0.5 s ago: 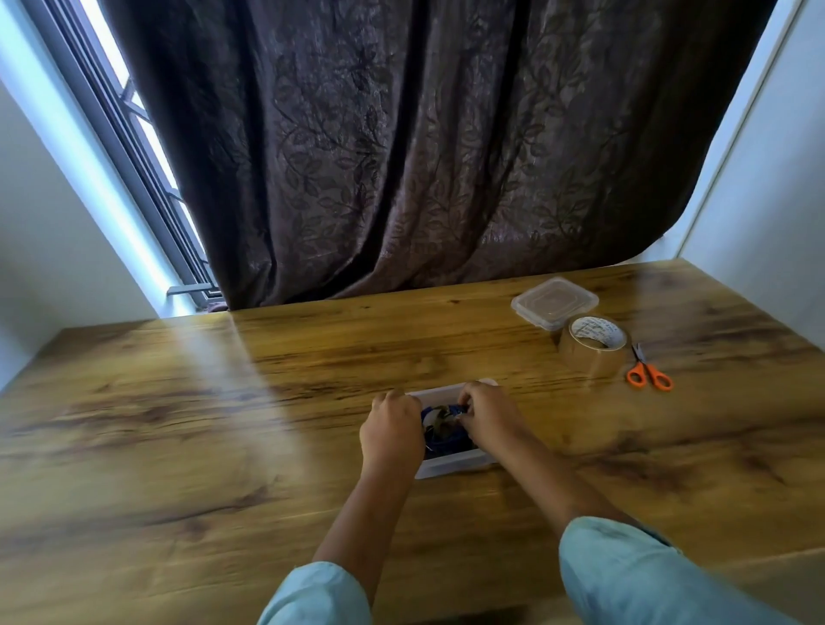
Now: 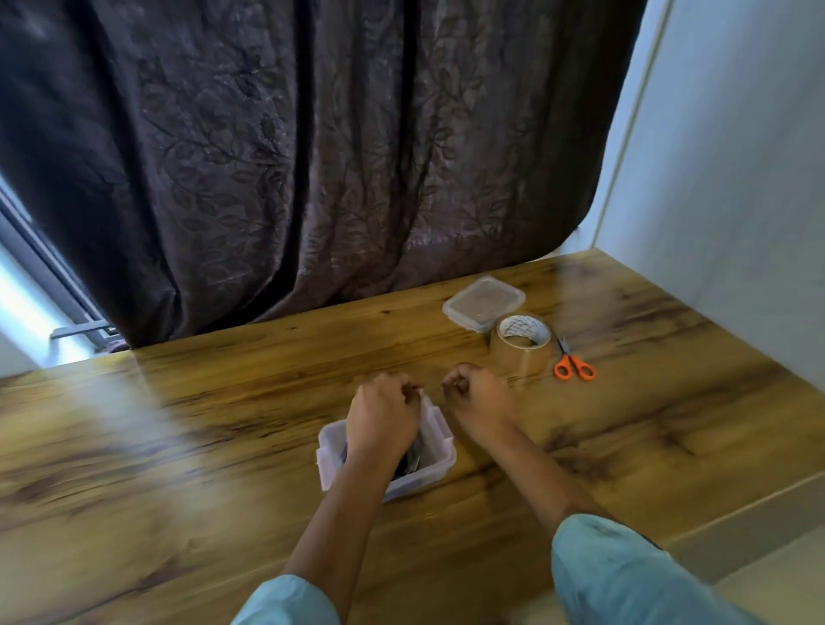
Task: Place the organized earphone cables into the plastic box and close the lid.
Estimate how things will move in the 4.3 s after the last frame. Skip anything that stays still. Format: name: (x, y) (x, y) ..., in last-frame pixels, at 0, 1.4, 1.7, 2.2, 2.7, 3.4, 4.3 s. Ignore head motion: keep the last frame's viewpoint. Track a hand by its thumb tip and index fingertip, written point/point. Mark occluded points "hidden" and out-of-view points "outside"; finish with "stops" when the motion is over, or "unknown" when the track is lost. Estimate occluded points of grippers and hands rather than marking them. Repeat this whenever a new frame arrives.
clear plastic lid: (483, 303) (475, 300) (465, 276) (399, 376) (383, 441) stops
left hand: (412, 383)/(418, 389) (466, 306)/(451, 301) (438, 286)/(428, 268) (345, 395)/(342, 374) (335, 473)/(313, 448) (338, 475)/(323, 463) (331, 465)/(336, 480)
right hand: (443, 383)/(440, 388) (505, 297)/(502, 297) (505, 268)/(501, 277) (449, 372)/(470, 383) (428, 420)/(431, 416) (433, 438)/(444, 429) (434, 427)/(435, 424)

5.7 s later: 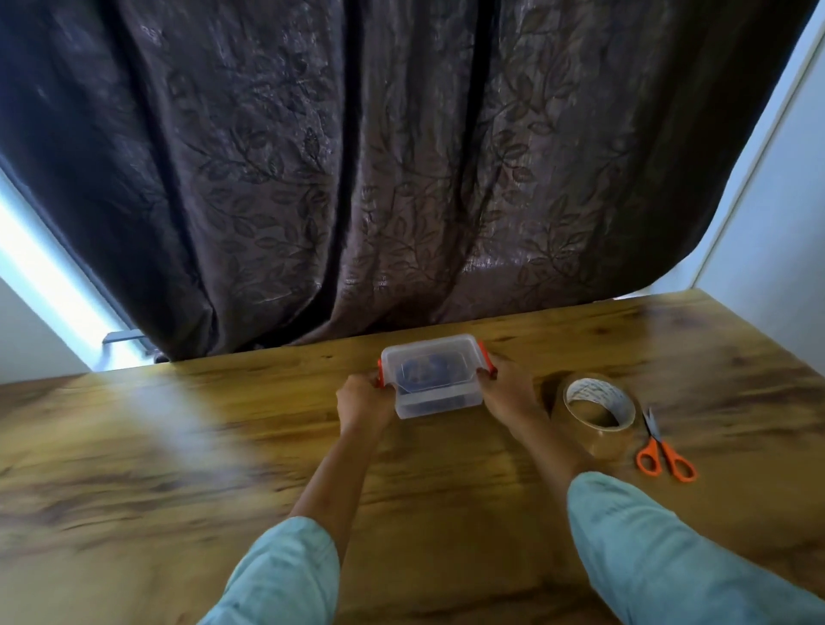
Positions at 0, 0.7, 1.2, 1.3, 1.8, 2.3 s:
brown packing tape roll: (596, 412) (592, 409) (512, 441) (477, 453) (443, 458) (443, 458)
orange-handled scissors: (661, 450) (661, 450) (661, 450) (661, 450) (659, 443) (560, 475)
left hand: (392, 389)/(399, 398) (549, 400)/(537, 388) (489, 425)/(492, 433) (455, 434)/(457, 440) (402, 452)/(391, 451) (405, 482)/(394, 475)
right hand: (478, 364)/(478, 355) (622, 385)/(634, 382) (557, 415)/(545, 414) (515, 427)/(508, 420) (628, 455)/(657, 425) (540, 487)/(547, 455)

